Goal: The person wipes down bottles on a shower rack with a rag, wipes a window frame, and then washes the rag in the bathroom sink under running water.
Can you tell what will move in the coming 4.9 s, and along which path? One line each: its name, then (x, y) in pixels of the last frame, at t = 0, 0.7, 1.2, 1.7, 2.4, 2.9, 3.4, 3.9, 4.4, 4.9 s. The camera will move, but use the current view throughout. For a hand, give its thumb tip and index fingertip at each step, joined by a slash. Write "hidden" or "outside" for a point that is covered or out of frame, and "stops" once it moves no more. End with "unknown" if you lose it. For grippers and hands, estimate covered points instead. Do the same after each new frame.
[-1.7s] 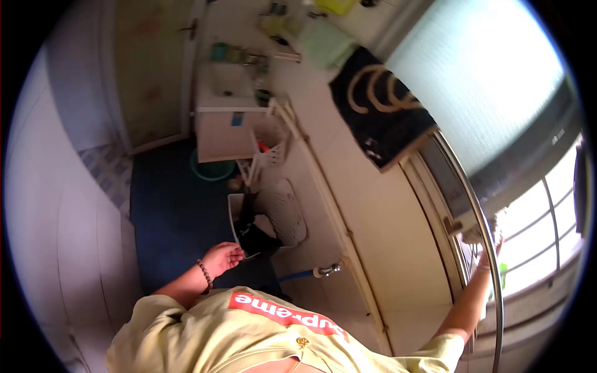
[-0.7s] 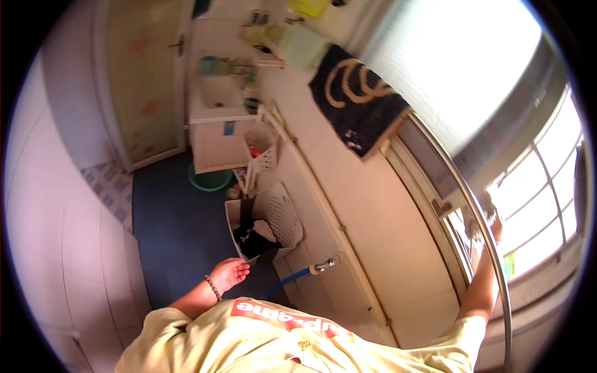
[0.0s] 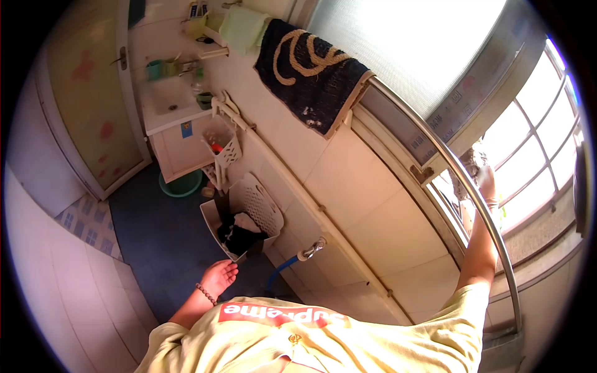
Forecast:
grey rag: (467, 173) (452, 200) (414, 207) (428, 226) (439, 309) (234, 245) (186, 194) (142, 142) (141, 89) (142, 96)
left hand: (226, 259)/(229, 260) (234, 247)/(236, 247) (223, 252)/(225, 252) (223, 254)/(226, 255) (224, 247)/(227, 248) (152, 259)/(154, 259) (125, 238)/(128, 239) (102, 207)/(104, 207) (87, 162)/(89, 162) (96, 145)/(98, 145)
right hand: (480, 176)/(484, 164) (472, 165)/(466, 167) (425, 179)/(434, 162) (445, 197)/(457, 187) (460, 287)/(469, 281) (238, 221)/(240, 221) (186, 172)/(188, 175) (145, 122)/(147, 126) (146, 78)/(151, 76) (142, 103)/(142, 99)

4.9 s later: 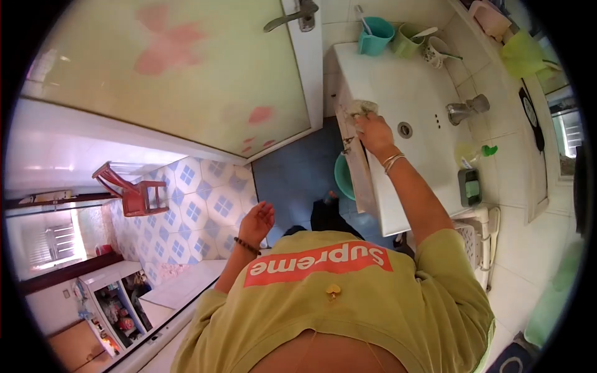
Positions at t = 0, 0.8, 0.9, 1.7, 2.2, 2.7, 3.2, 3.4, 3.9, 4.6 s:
grey rag: (360, 112) (384, 140) (381, 115) (368, 92) (399, 74) (386, 90) (384, 87) (416, 77) (394, 70) (393, 124)
left hand: (259, 202)/(263, 201) (286, 114)/(290, 117) (278, 106)/(282, 109) (281, 91)/(285, 93) (272, 106)/(275, 107) (295, 90)/(299, 93) (289, 99)/(292, 102) (284, 105)/(289, 107) (293, 105)/(297, 108) (320, 107)/(323, 111)
right hand: (362, 133)/(360, 121) (384, 154)/(388, 142) (381, 127)/(384, 116) (375, 104)/(375, 95) (399, 79)/(403, 71) (388, 103)/(385, 94) (389, 100)/(388, 90) (416, 86)/(424, 78) (397, 74)/(401, 65) (399, 128)/(396, 122)

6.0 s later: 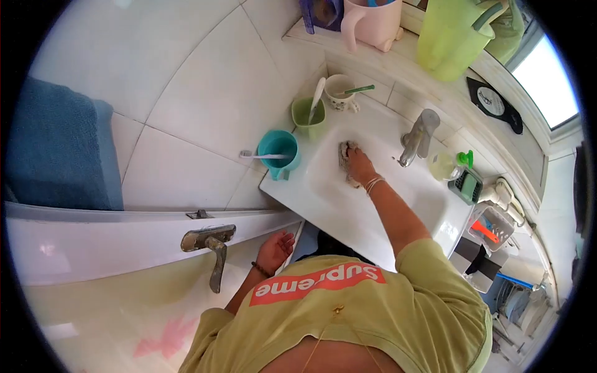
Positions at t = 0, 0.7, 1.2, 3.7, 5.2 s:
grey rag: (347, 159) (367, 147) (393, 194) (396, 204) (396, 204)
left hand: (279, 232)/(284, 230) (297, 227)/(304, 228) (318, 220)/(326, 221) unknown
right hand: (352, 160)/(350, 149) (375, 153)/(379, 138) (419, 172)/(427, 164) (421, 128)/(425, 112) (435, 150)/(452, 121)

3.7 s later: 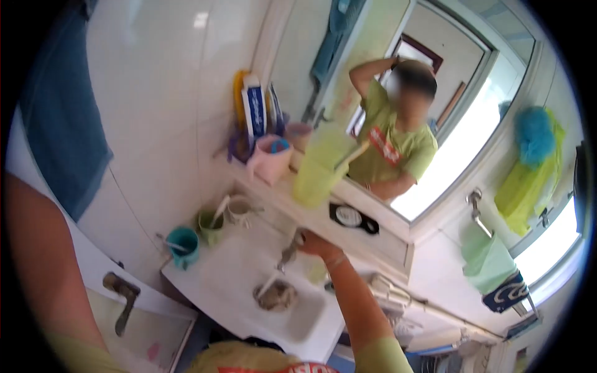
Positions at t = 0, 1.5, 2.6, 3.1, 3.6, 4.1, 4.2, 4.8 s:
right hand: (296, 240)/(301, 229) (305, 255)/(320, 234) (306, 260)/(314, 252) (269, 273)/(269, 271) (262, 284)/(263, 272) (268, 287)/(272, 280) (264, 286)/(268, 279) (256, 282)/(259, 275)

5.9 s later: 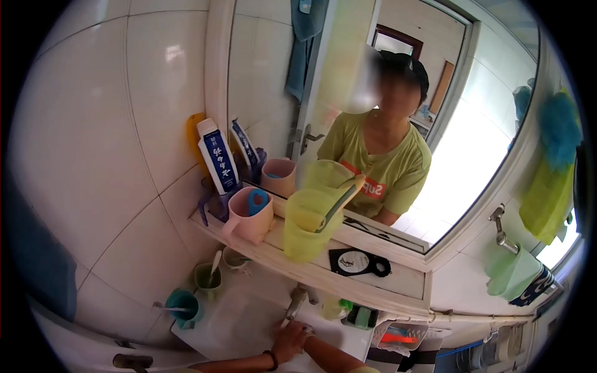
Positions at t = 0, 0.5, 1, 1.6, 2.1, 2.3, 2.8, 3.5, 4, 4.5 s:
left hand: (301, 333)/(301, 325) (307, 337)/(312, 333) (284, 327)/(284, 317) (295, 324)/(291, 316) (299, 327)/(295, 321) (290, 320)/(286, 313) (285, 328)/(281, 312) (299, 326)/(297, 322) (271, 323)/(275, 322) (277, 333)/(278, 326)
right hand: (277, 333)/(279, 325) (278, 333)/(281, 326) (273, 323)/(273, 313) (264, 334)/(258, 324) (272, 314)/(277, 311) (276, 319)/(275, 314) (270, 311)/(270, 310) (276, 328)/(277, 324) (279, 324)/(276, 318) (285, 340)/(289, 331)

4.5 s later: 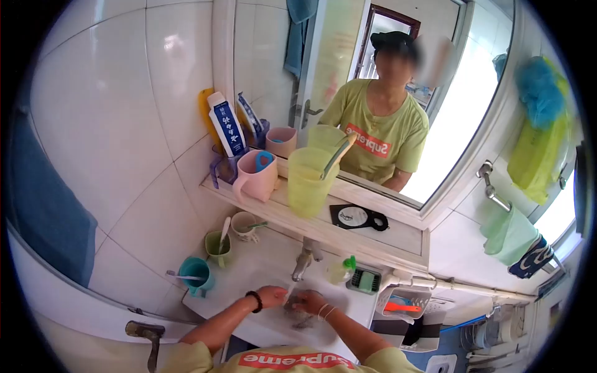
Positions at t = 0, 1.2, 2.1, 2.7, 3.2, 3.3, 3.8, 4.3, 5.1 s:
grey rag: (300, 313) hidden (298, 322) (296, 312) (293, 312) (282, 311) (278, 304) (274, 294) (281, 299)
left hand: (284, 296)/(285, 290) (408, 350)/(424, 336) (390, 307)/(392, 288) (285, 289)/(287, 296) (272, 293)/(277, 306) (269, 291)/(281, 302) (274, 284)/(283, 287) (264, 288)/(257, 287) (265, 292)/(259, 294)
right hand: (292, 305)/(296, 296) (326, 308)/(328, 301) (306, 305)/(308, 302) (300, 303)/(300, 301) (297, 307)/(303, 296) (279, 308)/(283, 297) (280, 296)/(281, 290) (318, 272)/(313, 278) (315, 274)/(314, 283)

